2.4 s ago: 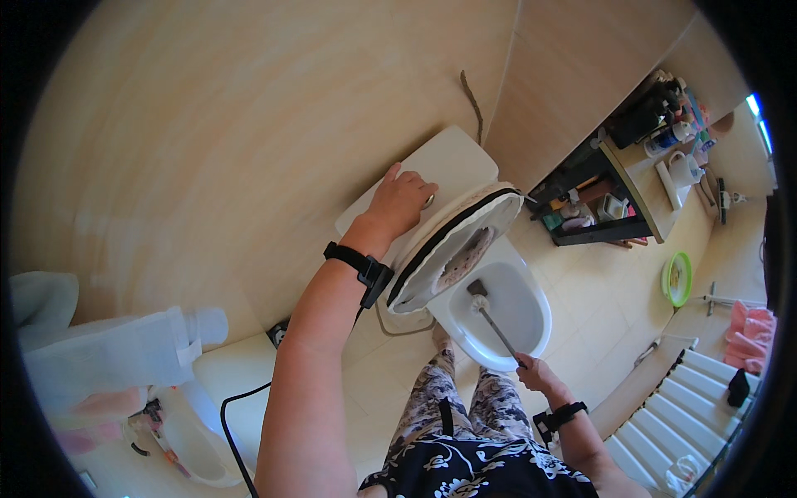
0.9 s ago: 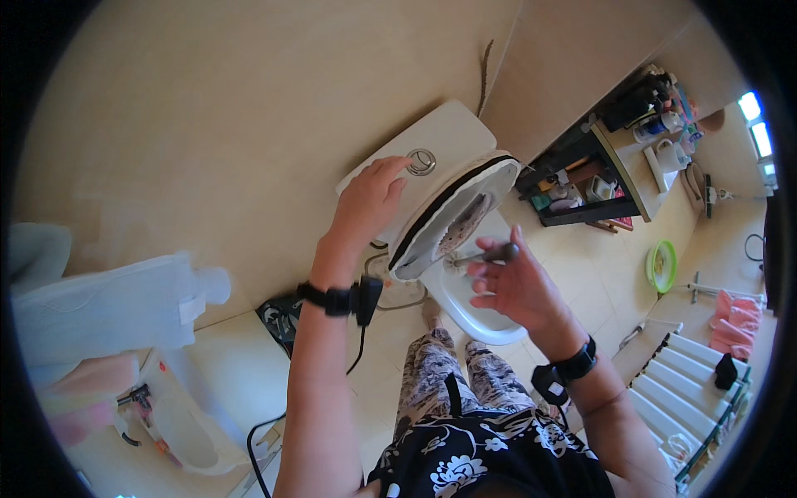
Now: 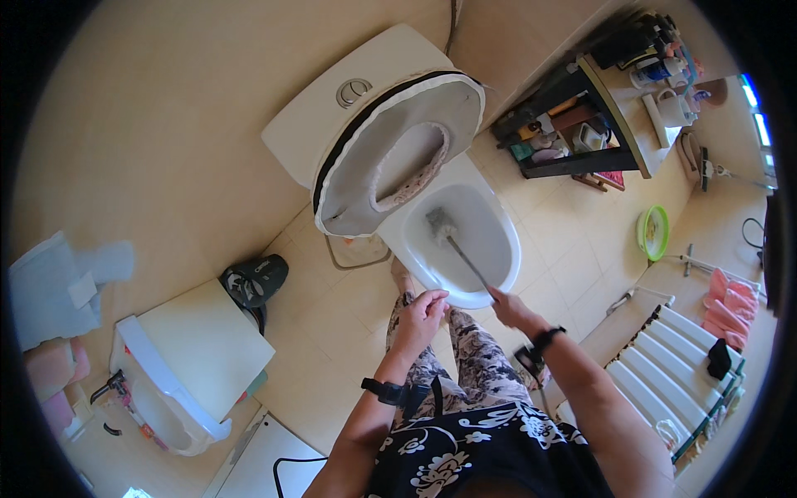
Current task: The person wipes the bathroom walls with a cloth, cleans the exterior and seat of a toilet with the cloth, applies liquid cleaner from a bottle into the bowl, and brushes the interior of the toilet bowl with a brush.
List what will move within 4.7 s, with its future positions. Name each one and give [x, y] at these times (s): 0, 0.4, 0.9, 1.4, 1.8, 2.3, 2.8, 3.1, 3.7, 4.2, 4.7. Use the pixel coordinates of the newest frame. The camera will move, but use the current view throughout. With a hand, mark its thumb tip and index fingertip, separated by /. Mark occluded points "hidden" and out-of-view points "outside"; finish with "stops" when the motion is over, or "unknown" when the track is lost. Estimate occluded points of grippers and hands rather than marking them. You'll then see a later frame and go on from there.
long-handled toilet brush: [467, 261] [477, 267] [485, 301] [528, 267] [527, 257] [520, 269] [537, 264] [523, 286] [490, 247] [469, 250] [480, 243]
left hand: [442, 298]/[447, 291] [448, 300]/[450, 293] [444, 304]/[446, 298] [444, 298]/[445, 292] [443, 298]/[444, 293] [449, 301]/[450, 295] [470, 303]/[470, 296] [468, 305]/[467, 299] [452, 313]/[451, 306] stops
right hand: [492, 298]/[487, 278] [510, 304]/[502, 287] [525, 329]/[511, 312] [570, 291]/[556, 271] [566, 283]/[553, 265] [560, 314]/[555, 294] [567, 328]/[566, 310] [559, 334]/[556, 314] [516, 284]/[512, 272] [493, 283]/[487, 270] [492, 267]/[489, 257]

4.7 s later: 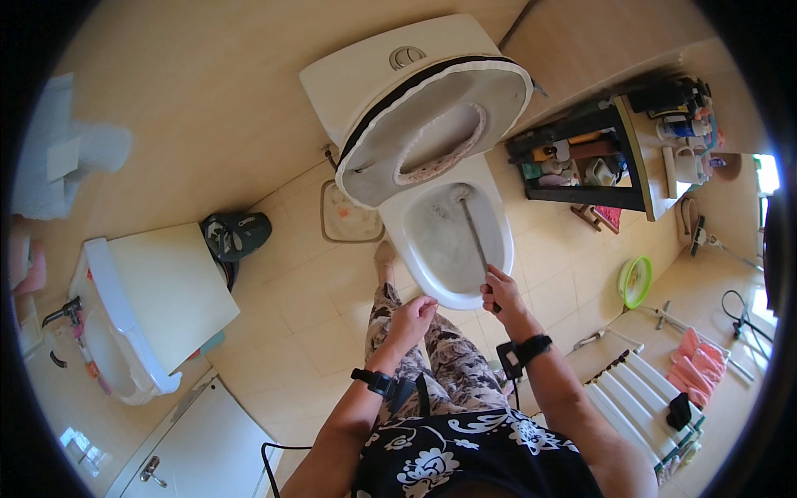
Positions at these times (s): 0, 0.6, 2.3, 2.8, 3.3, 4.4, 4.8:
long-handled toilet brush: [478, 244] [459, 249] [493, 293] [476, 283] [459, 259] [449, 246] [483, 267]
left hand: [434, 303]/[434, 296] [432, 301]/[432, 294] [415, 302]/[416, 297] [424, 301]/[426, 296] [418, 296]/[418, 290] [422, 292]/[425, 286] [423, 286]/[424, 281]
right hand: [486, 270]/[483, 260] [475, 277]/[471, 270] [485, 328]/[481, 306] [505, 333]/[501, 308] [481, 301]/[478, 285] [447, 288]/[448, 272] [483, 323]/[487, 311]

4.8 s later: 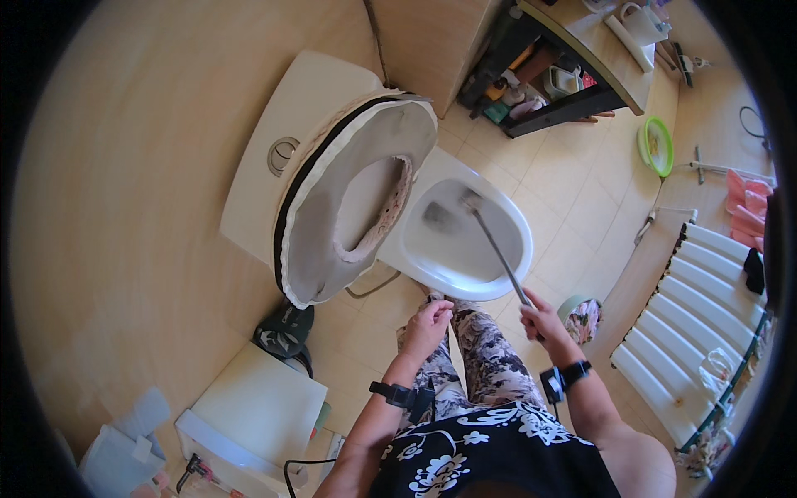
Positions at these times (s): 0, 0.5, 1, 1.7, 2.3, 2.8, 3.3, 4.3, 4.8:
long-handled toilet brush: [498, 251] [489, 245] [519, 293] [525, 306] [484, 256] [481, 292] [499, 292] [502, 281] [524, 314]
right hand: [522, 307]/[523, 289] [519, 296]/[517, 276] [553, 324]/[545, 308] [573, 337]/[564, 329] [526, 292]/[517, 275] [527, 323]/[516, 305] [531, 320]/[521, 300] [526, 321]/[519, 308] [552, 357]/[550, 339]

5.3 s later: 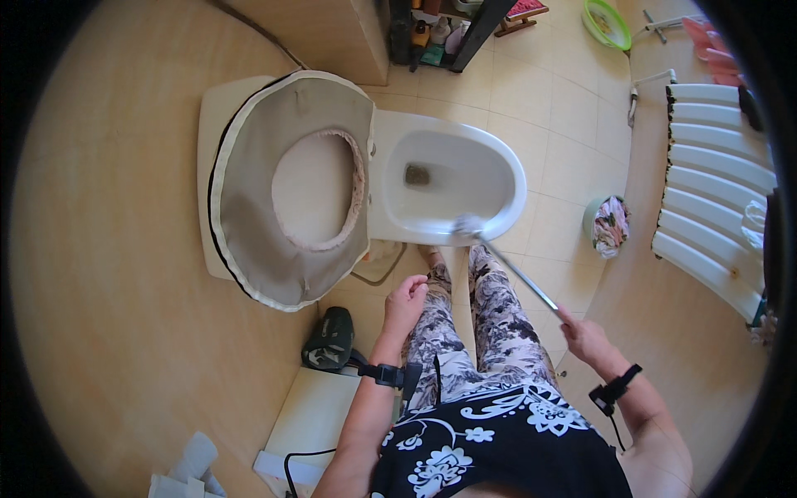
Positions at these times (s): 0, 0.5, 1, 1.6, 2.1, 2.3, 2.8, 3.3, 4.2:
long-handled toilet brush: [516, 270] [510, 270] [466, 204] [515, 219] [515, 216] [460, 193] [463, 200] [495, 225] [459, 100]
left hand: [426, 282]/[426, 274] [428, 286]/[428, 278] [438, 275]/[437, 268] [433, 280]/[433, 272] [436, 283]/[436, 276] [441, 278]/[440, 271] [456, 275]/[455, 268] [456, 262]/[456, 257] [487, 145]/[474, 134]
right hand: [562, 324]/[556, 300] [562, 321]/[555, 296] [503, 244]/[497, 226] [537, 265]/[533, 248] [543, 259]/[541, 241] [498, 225]/[493, 213] [493, 229]/[485, 222] [530, 277]/[526, 265] [510, 134]/[492, 112]

